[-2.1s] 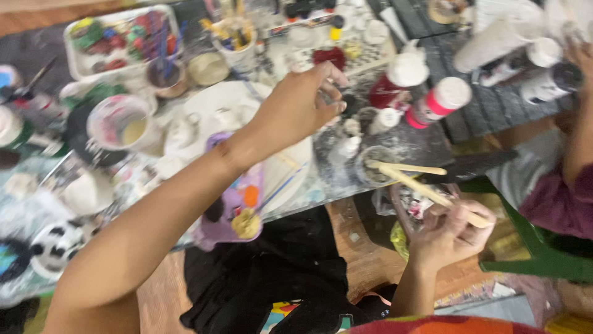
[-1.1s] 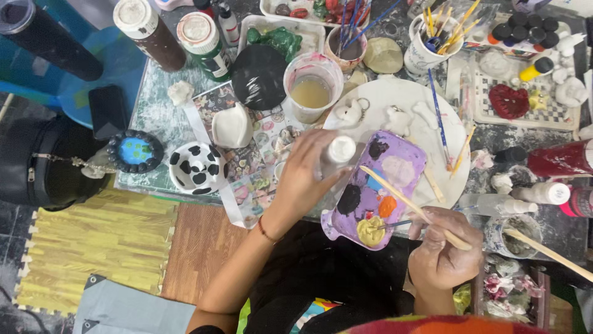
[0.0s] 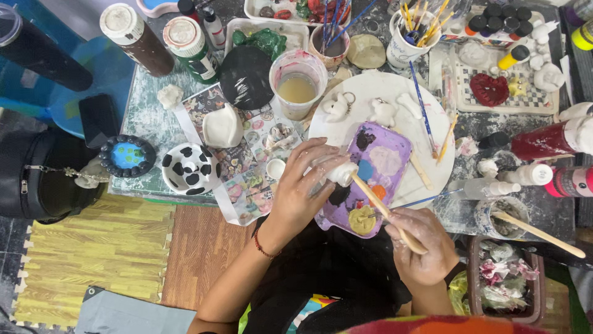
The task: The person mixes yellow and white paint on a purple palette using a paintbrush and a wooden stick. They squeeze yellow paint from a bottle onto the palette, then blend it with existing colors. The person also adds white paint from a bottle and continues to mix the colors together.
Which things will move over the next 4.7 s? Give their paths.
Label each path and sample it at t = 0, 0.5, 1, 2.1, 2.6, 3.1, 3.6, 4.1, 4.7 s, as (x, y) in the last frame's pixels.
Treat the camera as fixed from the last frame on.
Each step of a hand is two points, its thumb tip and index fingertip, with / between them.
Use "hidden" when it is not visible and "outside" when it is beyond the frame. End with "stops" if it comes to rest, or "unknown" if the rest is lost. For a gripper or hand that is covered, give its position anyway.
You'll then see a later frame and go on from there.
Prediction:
wooden stir stick: (388, 213) (405, 207) (394, 217) (435, 233) (401, 260) (382, 248) (389, 253) (392, 257) (383, 244)
small white paint jar: (337, 173) (340, 176) (342, 177) (327, 167) (327, 163) (330, 162) stops
left hand: (332, 185)/(345, 157) (334, 187)/(348, 162) (337, 189)/(348, 164) (332, 181)/(324, 151) (338, 175)/(326, 146) stops
right hand: (389, 221)/(400, 216) (419, 214)/(426, 207) (400, 226)/(406, 215) (460, 253)/(464, 250) (421, 286)/(425, 273) (394, 267)/(396, 259) (402, 271)/(405, 264) stops

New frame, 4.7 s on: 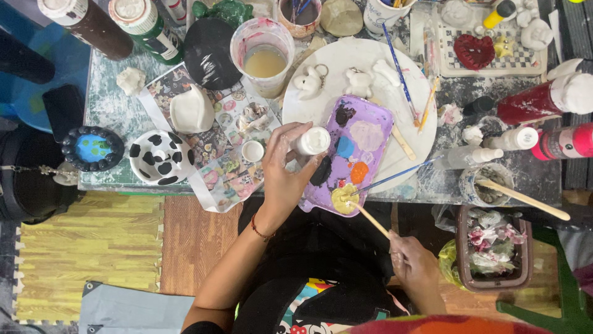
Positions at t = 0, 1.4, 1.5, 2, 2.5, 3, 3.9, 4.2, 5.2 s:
wooden stir stick: (374, 222) (369, 223) (372, 222) (395, 196) (403, 238) (362, 226) (371, 229) (377, 233) (424, 237)
small white paint jar: (312, 143) (327, 172) (327, 172) (326, 167) (313, 146) (314, 143) (316, 146) (316, 145) (324, 168)
left hand: (323, 155)/(310, 125) (330, 185)/(333, 159) (330, 184)/(334, 158) (329, 181)/(330, 155) (325, 159)/(315, 125) (325, 156)/(316, 123) (327, 159)/(317, 126) (327, 158)/(317, 126) (329, 174)/(325, 152)
right hand: (395, 250)/(393, 239) (360, 236)/(378, 223) (365, 235)/(381, 221) (426, 200)/(422, 200) (411, 263)/(414, 255) (381, 250)/(381, 240) (385, 247)/(386, 236) (391, 251)/(392, 241) (438, 261)/(443, 247)

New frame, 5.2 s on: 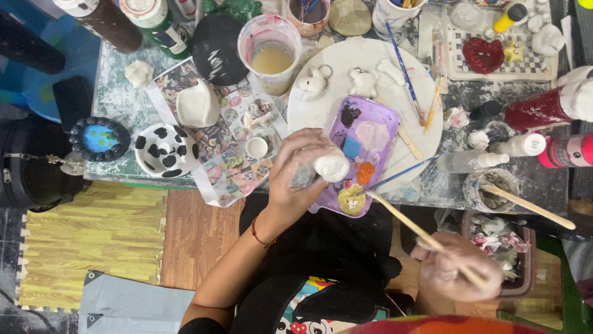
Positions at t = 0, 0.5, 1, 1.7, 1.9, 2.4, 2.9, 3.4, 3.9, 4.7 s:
wooden stir stick: (427, 238) (372, 214) (389, 202) (406, 242) (373, 228) (376, 229) (374, 221) (378, 233) (386, 234) (394, 235)
small white paint jar: (329, 167) (331, 167) (333, 165) (323, 148) (322, 145) (324, 145) (329, 147) (331, 148) stops
left hand: (334, 173)/(331, 150) (332, 181)/(335, 153) (332, 180)/(336, 154) (330, 160)/(322, 130) (331, 159)/(322, 128) (332, 159)/(325, 129) (334, 161)/(330, 130) (335, 161)/(331, 131) stops
right hand: (441, 263)/(446, 249) (368, 226)/(382, 218) (401, 210)/(408, 202) (420, 266)/(431, 257) (399, 251)/(396, 240) (390, 249)/(391, 239) (394, 250)/(396, 240) (394, 252)/(396, 242) (396, 253)/(398, 243) (401, 253)/(405, 243)

